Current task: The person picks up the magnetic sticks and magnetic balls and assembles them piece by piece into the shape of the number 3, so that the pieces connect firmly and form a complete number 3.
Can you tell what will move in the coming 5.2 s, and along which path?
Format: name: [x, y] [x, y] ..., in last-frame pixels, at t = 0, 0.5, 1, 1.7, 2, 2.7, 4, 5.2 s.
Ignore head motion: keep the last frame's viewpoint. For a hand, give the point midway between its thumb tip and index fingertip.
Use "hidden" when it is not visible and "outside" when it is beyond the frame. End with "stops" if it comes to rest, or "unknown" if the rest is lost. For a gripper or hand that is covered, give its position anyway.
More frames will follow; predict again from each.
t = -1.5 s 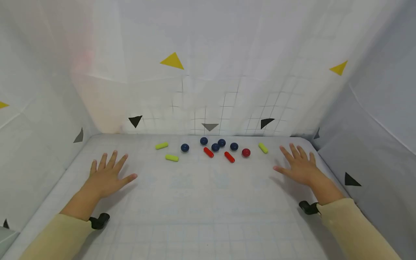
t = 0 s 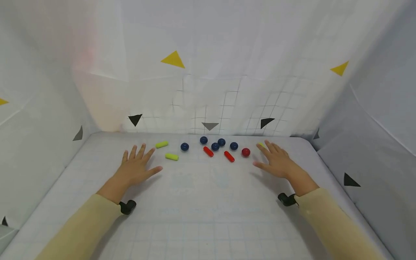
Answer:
lime green magnetic stick: [162, 144] [162, 144] [162, 144] [162, 144] [162, 144] [163, 144] [164, 149] [189, 175]
red magnetic ball: [246, 152] [246, 152] [246, 152] [246, 152] [246, 152] [246, 152] [247, 156] [234, 173]
left hand: [161, 158] [166, 153] [168, 148] [167, 140] [166, 139] [167, 144] [170, 150] [195, 177]
right hand: [259, 154] [254, 152] [251, 152] [249, 149] [249, 151] [249, 152] [250, 157] [237, 174]

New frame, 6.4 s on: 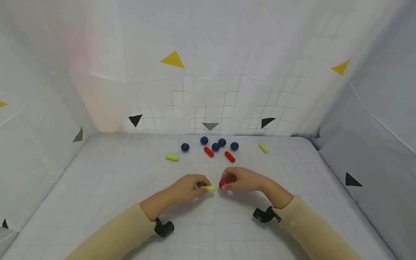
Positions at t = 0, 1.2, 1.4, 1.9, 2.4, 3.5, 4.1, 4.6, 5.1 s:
left hand: [214, 189] [215, 191] [215, 192] [213, 191] [208, 178] [191, 146] stops

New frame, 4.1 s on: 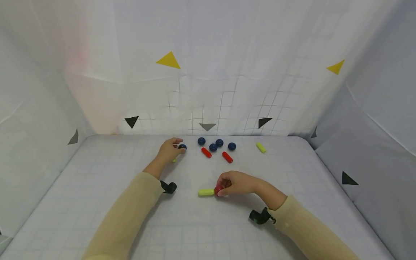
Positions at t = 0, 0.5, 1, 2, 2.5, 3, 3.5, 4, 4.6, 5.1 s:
dark blue magnetic ball: [183, 148] [182, 148] [182, 147] [186, 162] [183, 171] [186, 182] [187, 188] [191, 191] stops
left hand: [188, 145] [189, 147] [188, 146] [192, 161] [189, 171] [191, 182] [193, 189] [195, 192] stops

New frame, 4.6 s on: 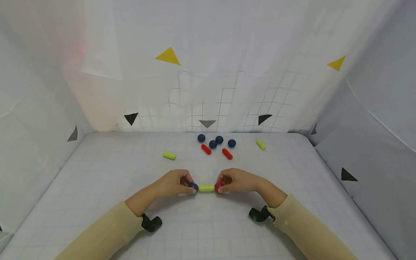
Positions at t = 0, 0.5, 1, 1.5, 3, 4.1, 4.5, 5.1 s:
right hand: [222, 189] [222, 189] [224, 188] [225, 188] [233, 164] [229, 151] [230, 153] [230, 158]

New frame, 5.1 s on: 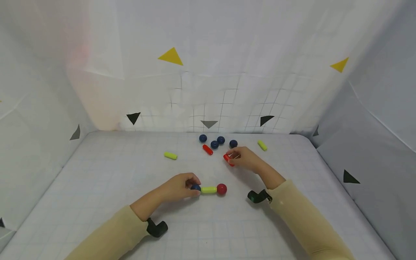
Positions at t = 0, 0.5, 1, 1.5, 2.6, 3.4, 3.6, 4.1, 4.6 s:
red magnetic stick: [228, 160] [227, 166] [224, 171] [221, 176] stops
right hand: [231, 158] [230, 163] [227, 169] [225, 173] [231, 166] [238, 151] [239, 149] [240, 142] [239, 140]

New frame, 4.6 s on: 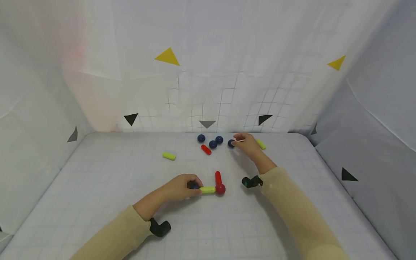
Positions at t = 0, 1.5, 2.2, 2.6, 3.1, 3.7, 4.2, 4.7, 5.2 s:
dark blue magnetic ball: [231, 144] [231, 147] [229, 157] [224, 161] [222, 163] [222, 164] [220, 164] [220, 166] [219, 167]
left hand: [206, 191] [207, 190] [215, 190] [218, 190] [219, 191] [224, 191] stops
right hand: [237, 140] [234, 146] [231, 156] [227, 160] [225, 161] [225, 162] [224, 162] [223, 164] [222, 165]

